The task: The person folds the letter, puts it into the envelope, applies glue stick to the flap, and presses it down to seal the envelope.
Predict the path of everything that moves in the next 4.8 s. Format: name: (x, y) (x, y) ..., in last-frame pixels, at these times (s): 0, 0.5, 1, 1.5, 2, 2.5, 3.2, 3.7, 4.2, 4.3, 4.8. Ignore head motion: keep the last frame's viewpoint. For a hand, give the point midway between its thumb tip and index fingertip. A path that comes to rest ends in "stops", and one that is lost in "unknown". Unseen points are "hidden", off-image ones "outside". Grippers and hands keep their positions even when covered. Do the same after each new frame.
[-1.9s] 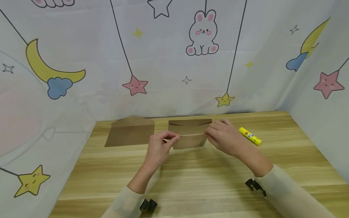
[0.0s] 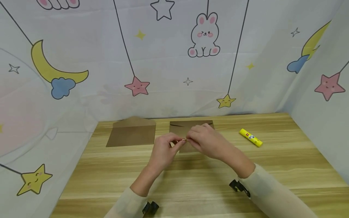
cream lined letter paper: (185, 144) (189, 137) (189, 126) (191, 127) (196, 128) (198, 134) (197, 136) stops
brown envelope with open flap: (132, 133) (132, 133) (132, 133) (132, 133) (132, 133) (132, 133) (134, 132) (134, 132) (134, 132) (135, 132) (141, 135)
left hand: (183, 141) (175, 135) (172, 134) (175, 136) (169, 131) (141, 123) (118, 133) (118, 133) (113, 129) (112, 128) (116, 124)
right hand: (185, 140) (192, 122) (196, 127) (195, 129) (200, 129) (203, 133) stops

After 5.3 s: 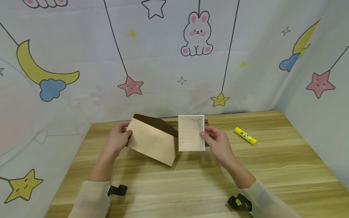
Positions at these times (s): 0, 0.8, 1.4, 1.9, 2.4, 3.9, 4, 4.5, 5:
brown envelope with open flap: (153, 140) (176, 150) (177, 149) (180, 149) (181, 147) (185, 131) stops
left hand: (129, 127) (154, 129) (156, 127) (159, 128) (160, 128) (168, 133) (168, 133) (167, 132) (171, 135)
right hand: (197, 131) (199, 124) (194, 132) (190, 133) (189, 134) (191, 127) (191, 128) (192, 129) (191, 131)

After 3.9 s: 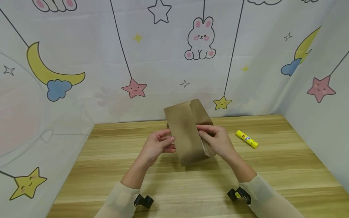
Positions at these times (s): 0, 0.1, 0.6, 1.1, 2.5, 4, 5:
brown envelope with open flap: (189, 133) (189, 133) (188, 132) (187, 133) (178, 127) (190, 157) (191, 163)
left hand: (170, 134) (170, 135) (170, 133) (174, 136) (170, 134) (161, 155) (163, 162)
right hand: (194, 129) (194, 130) (195, 131) (194, 133) (198, 137) (210, 152) (210, 159)

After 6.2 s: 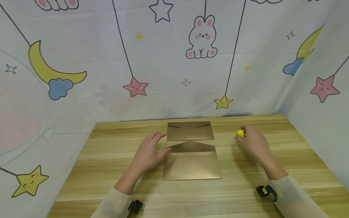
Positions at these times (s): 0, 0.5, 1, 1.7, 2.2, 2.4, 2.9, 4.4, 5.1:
yellow glue stick: (244, 136) (245, 136) (244, 136) (227, 133) (201, 139) (194, 142) (184, 148) stops
yellow glue stick cap: (240, 133) (240, 133) (240, 134) (223, 126) (204, 130) (199, 135) (193, 144) stops
left hand: (166, 140) (166, 139) (166, 140) (168, 139) (175, 143) (179, 146) (182, 150) (179, 148) (179, 149)
right hand: (234, 132) (239, 134) (239, 137) (220, 130) (198, 135) (192, 139) (185, 146) (188, 143) (188, 144)

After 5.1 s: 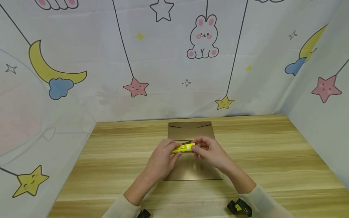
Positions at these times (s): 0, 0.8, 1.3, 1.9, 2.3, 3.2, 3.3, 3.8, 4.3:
yellow glue stick: (182, 148) (181, 149) (181, 149) (179, 147) (178, 146) (176, 144) (177, 145) (174, 139) (179, 137)
yellow glue stick cap: (192, 147) (191, 148) (193, 146) (208, 136) (233, 134) (245, 136) stops
left hand: (179, 150) (179, 150) (178, 149) (177, 148) (176, 147) (175, 146) (175, 145) (173, 139) (177, 136)
right hand: (188, 145) (188, 144) (189, 146) (203, 136) (227, 133) (238, 133) (237, 131) (209, 135) (187, 142)

